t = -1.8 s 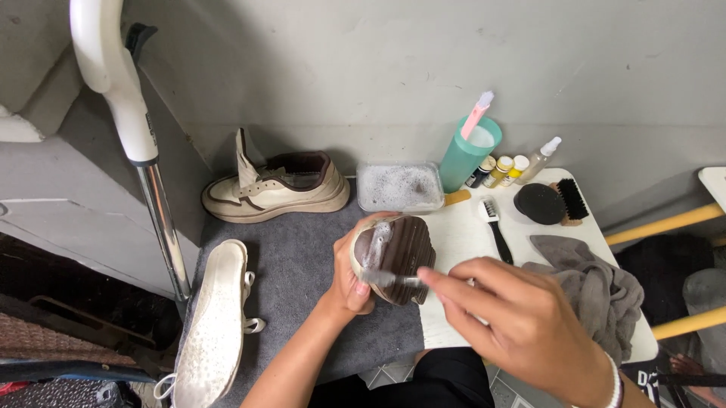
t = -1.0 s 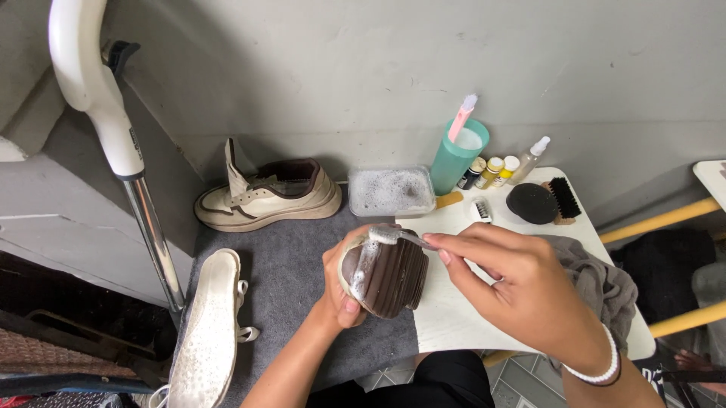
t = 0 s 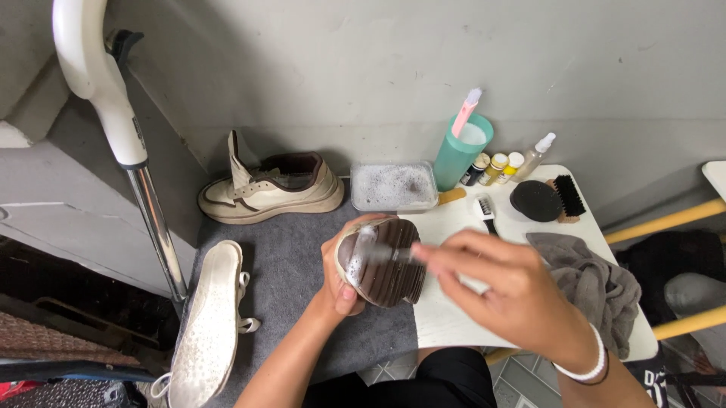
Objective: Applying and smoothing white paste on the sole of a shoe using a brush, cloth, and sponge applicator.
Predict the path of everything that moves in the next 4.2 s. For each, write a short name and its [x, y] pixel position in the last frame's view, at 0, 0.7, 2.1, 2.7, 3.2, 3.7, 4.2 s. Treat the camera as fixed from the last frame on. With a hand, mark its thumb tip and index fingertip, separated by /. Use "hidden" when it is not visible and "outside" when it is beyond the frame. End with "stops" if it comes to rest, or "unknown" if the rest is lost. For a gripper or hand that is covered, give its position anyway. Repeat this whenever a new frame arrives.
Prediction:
clear toothbrush: [403, 254] [403, 267] [409, 258] [396, 291] [401, 271] [408, 247] [415, 237]
right hand: [434, 271]/[414, 245] [431, 283]/[415, 257] [431, 269]/[419, 247] [427, 287]/[410, 279] [423, 278]/[408, 260] [432, 259]/[419, 240] [436, 255]/[424, 234]

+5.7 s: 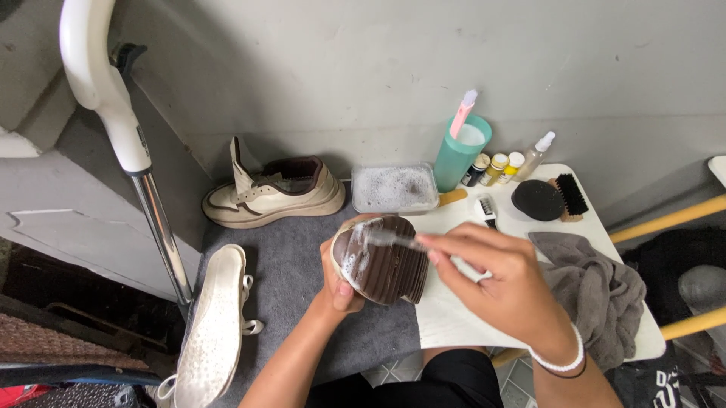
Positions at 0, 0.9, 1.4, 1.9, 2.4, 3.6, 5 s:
clear toothbrush: [408, 243] [394, 247] [387, 246] [395, 272] [380, 274] [404, 282] [412, 258]
left hand: [349, 284]/[378, 223] [350, 290]/[381, 223] [349, 286]/[382, 222] [351, 282]/[381, 219] [352, 286]/[380, 219] [353, 288]/[382, 220] [385, 298]/[381, 216]
right hand: [432, 257]/[417, 235] [423, 241]/[402, 241] [421, 238]/[400, 232] [425, 272]/[441, 273] [423, 263]/[441, 288] [428, 293]/[411, 270] [430, 272]/[418, 250]

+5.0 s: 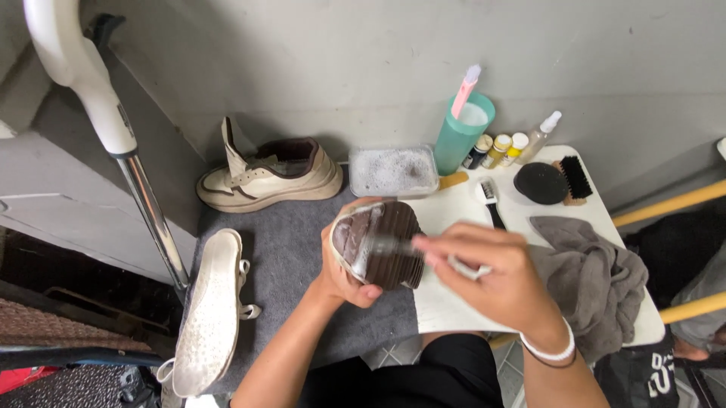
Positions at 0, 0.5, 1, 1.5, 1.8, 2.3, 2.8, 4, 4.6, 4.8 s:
clear toothbrush: [408, 247] [410, 248] [412, 229] [401, 241] [408, 233] [402, 275] [412, 237] [415, 228] [400, 227] [390, 237]
right hand: [427, 262]/[415, 239] [434, 257]/[418, 239] [431, 241]/[419, 224] [425, 255]/[410, 234] [430, 248]/[417, 228] [424, 285]/[411, 262] [431, 250]/[417, 242] [435, 243]/[421, 223] [426, 238]/[408, 219] [415, 247]/[394, 232]

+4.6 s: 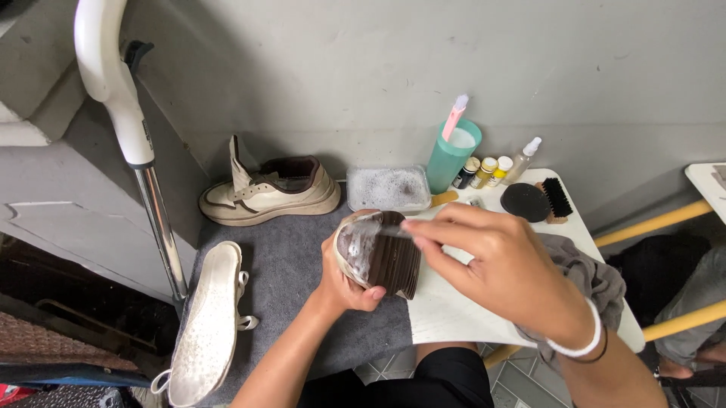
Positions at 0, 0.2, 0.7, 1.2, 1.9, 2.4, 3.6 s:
clear toothbrush: [397, 231] [388, 240] [375, 229] [374, 230] [384, 222] [395, 233] [405, 245]
right hand: [420, 240]/[404, 223] [410, 248]/[392, 236] [399, 234]/[383, 225] [399, 240]/[384, 231] [409, 222]/[393, 215] [416, 233]/[397, 228] [420, 252]/[404, 241]

